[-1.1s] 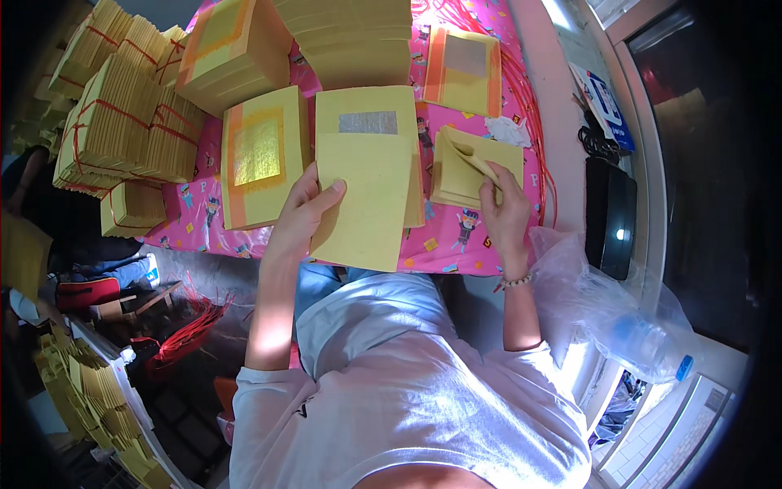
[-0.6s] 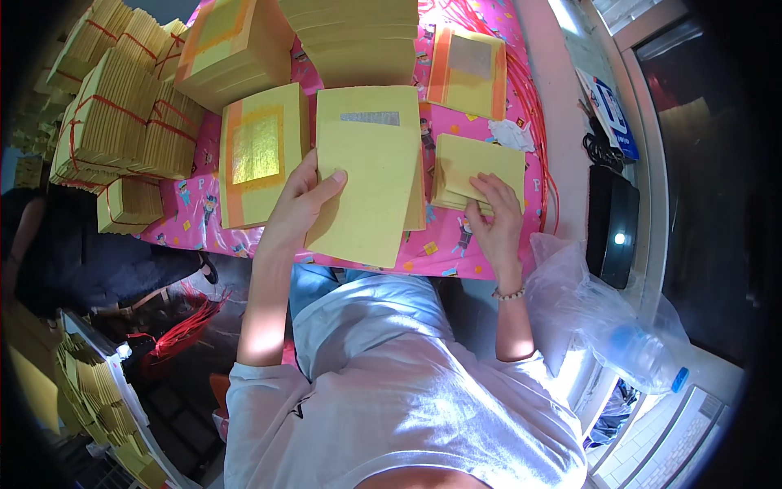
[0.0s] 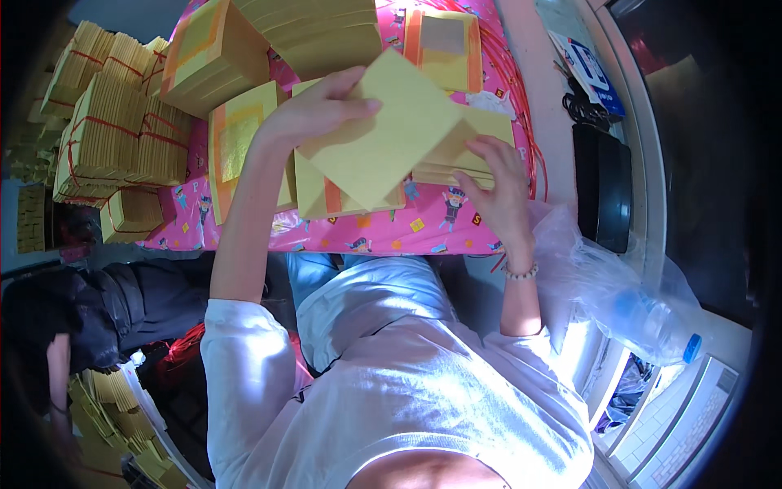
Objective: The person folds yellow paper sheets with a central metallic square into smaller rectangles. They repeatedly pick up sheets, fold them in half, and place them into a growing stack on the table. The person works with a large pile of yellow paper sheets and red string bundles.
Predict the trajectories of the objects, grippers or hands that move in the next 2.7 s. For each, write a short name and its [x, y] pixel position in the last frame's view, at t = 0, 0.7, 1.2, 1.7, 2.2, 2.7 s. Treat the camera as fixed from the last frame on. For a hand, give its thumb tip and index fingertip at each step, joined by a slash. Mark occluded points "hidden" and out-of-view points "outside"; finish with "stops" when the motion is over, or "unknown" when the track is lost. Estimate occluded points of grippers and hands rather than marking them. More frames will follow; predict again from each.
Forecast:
plain yellow paper sheet: [380, 128] [351, 160] [312, 139] stops
folded yellow paper bunch: [472, 141] [481, 123] [436, 143] [417, 164] [418, 179] [410, 165]
left hand: [382, 105]/[387, 80] [362, 105]/[352, 94] [407, 159]/[416, 121] [376, 181]/[368, 146] [381, 192]/[370, 173] [379, 183]/[365, 155]
right hand: [472, 168]/[478, 143] [497, 154]/[499, 135] [472, 177]/[475, 150] [417, 183]/[437, 148] [398, 203]/[423, 168] [396, 188]/[430, 143]

